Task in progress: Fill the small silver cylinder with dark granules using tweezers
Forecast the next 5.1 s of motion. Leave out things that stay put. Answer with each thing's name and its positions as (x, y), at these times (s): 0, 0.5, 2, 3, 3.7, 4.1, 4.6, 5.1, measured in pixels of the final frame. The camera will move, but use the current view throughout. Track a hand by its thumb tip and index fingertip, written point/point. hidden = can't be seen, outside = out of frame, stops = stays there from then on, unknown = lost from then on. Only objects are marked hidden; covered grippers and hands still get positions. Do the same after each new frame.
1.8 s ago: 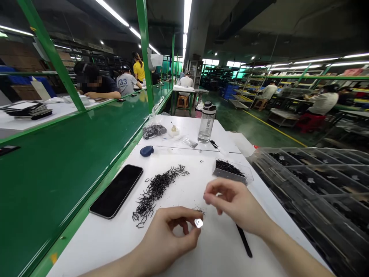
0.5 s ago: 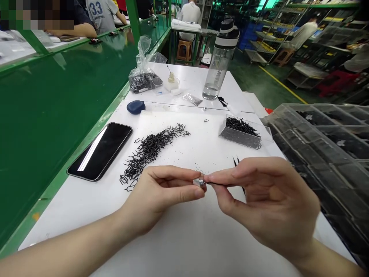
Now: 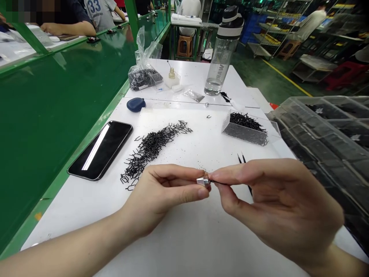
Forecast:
small silver cylinder: (203, 182) (203, 181) (205, 190) (201, 183) (201, 210) stops
small black U-shaped clip: (213, 181) (213, 181) (214, 191) (235, 161) (224, 167) (219, 168) (217, 171) (219, 158)
left hand: (210, 192)/(203, 176) (210, 196)/(203, 175) (212, 206)/(207, 185) (210, 195)/(213, 181) (205, 220)/(230, 171) (200, 220)/(229, 174) (188, 203)/(226, 180) (188, 195)/(213, 160)
right hand: (221, 188)/(235, 180) (222, 189)/(235, 180) (221, 194)/(231, 198) (231, 167)/(248, 152) (226, 169)/(237, 153) (221, 172)/(226, 157) (220, 176)/(224, 169) (226, 160)/(224, 153)

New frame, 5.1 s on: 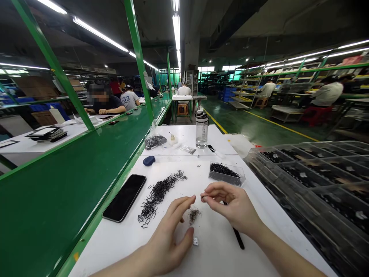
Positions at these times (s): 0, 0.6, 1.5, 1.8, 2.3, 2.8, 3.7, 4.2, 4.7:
small silver cylinder: (195, 242) (195, 242) (197, 238) (197, 240) (197, 237) (197, 238) (197, 232) stops
black tweezers: (236, 232) (236, 232) (225, 181) (224, 196) (220, 202) (217, 203) (221, 198) stops
left hand: (187, 227)/(197, 198) (186, 224)/(200, 220) (195, 241)/(205, 239) (197, 247)/(201, 238) (198, 240)/(198, 234) (197, 244)/(195, 237) (193, 234)/(201, 233) unknown
right hand: (205, 197)/(206, 194) (239, 161)/(240, 161) (220, 190)/(209, 194) (208, 195)/(202, 198) (204, 207)/(203, 207) (202, 211)/(202, 210) (206, 206)/(205, 207) (208, 205)/(206, 207) (208, 208)/(206, 212)

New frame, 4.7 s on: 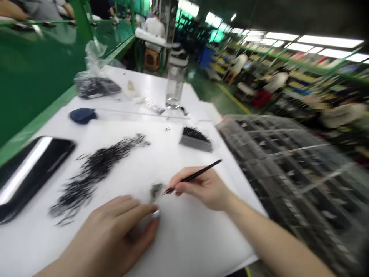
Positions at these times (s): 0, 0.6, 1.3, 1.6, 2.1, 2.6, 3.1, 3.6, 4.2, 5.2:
small silver cylinder: (156, 213) (162, 221) stops
black tweezers: (193, 176) (192, 192) (186, 194) (186, 194) (185, 193) (186, 190) (187, 191) (187, 190) (187, 191) (186, 193)
left hand: (153, 220)/(158, 216) (158, 224)/(156, 228) (158, 223)/(154, 228) (156, 224)/(152, 234) (158, 225)/(154, 233) (159, 228)/(159, 227) (159, 223)/(160, 218) (161, 224)/(162, 217) (160, 224)/(159, 220) (160, 226)/(159, 224)
right hand: (174, 190)/(170, 191) (175, 213)/(168, 214) (173, 210)/(170, 211) (174, 210)/(170, 212) stops

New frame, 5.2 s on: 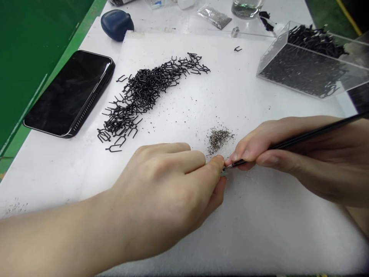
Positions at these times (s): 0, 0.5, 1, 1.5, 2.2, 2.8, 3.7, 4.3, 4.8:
black tweezers: (297, 140) (296, 140) (296, 140) (296, 140) (296, 140) (294, 141) (302, 133) (309, 133) (300, 140)
left hand: (220, 177)/(213, 173) (220, 176)/(212, 173) (219, 176)/(212, 172) (221, 177)/(212, 175) (220, 175)/(213, 175) (212, 179)/(207, 179) (221, 175)/(208, 177) (218, 172)/(199, 189) (214, 172)/(197, 189)
right hand: (249, 162)/(252, 161) (249, 164)/(248, 159) (248, 165)/(247, 160) (247, 164)/(248, 160) (250, 163)/(251, 161) (251, 164)/(250, 160) (249, 164)/(248, 161) (248, 161)/(248, 158) (246, 163)/(243, 160)

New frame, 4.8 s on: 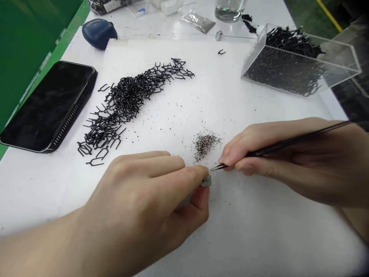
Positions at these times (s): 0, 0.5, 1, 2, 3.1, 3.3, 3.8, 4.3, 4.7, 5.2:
small silver cylinder: (206, 181) (208, 179) (208, 180) (207, 181) (199, 175) (201, 176) (203, 178) (209, 177) stops
black tweezers: (284, 145) (282, 147) (281, 145) (332, 127) (267, 153) stops
left hand: (201, 182)/(185, 200) (202, 182)/(188, 197) (203, 181)/(187, 198) (197, 181)/(201, 183) (195, 188)/(201, 173) (195, 191)/(205, 172) (194, 192)/(207, 179) (211, 194)/(212, 170) (215, 198)/(212, 172) (213, 194)/(210, 171)
right hand: (234, 170)/(228, 168) (235, 175)/(230, 172) (234, 173)/(230, 171) (280, 137)/(282, 124) (175, 67)/(183, 73) (174, 64)/(182, 71) (171, 59)/(178, 66) (187, 75)/(191, 76) (180, 75)/(188, 79) (180, 61)/(189, 68)

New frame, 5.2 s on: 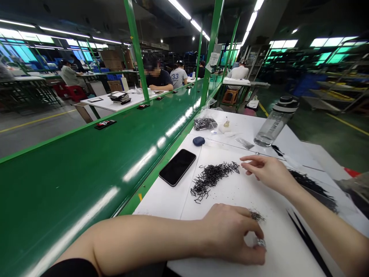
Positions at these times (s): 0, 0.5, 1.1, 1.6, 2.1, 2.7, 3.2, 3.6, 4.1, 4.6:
small silver cylinder: (261, 242) (259, 241) (260, 224) (262, 214) (268, 216) (268, 214) (270, 215) stops
small black U-shaped clip: hidden (241, 168) (275, 206) (282, 212) (278, 219) (277, 217) (279, 220) (282, 223) (280, 224) (279, 220)
left hand: (267, 256)/(262, 239) (263, 255)/(263, 242) (264, 237)/(268, 226) (272, 223)/(269, 208) (274, 226)/(270, 213) (271, 223)/(270, 211) (273, 222)/(272, 211) (276, 224)/(275, 214) (278, 224)/(275, 214) (276, 222)/(272, 212)
right hand: (240, 163)/(243, 165) (241, 168)/(242, 170) (275, 211)/(277, 205) (286, 222)/(292, 217) (284, 230)/(294, 220) (283, 226)/(291, 221) (282, 226)/(290, 223) (285, 228)/(294, 227) (285, 232)/(297, 234) (281, 227)/(291, 223)

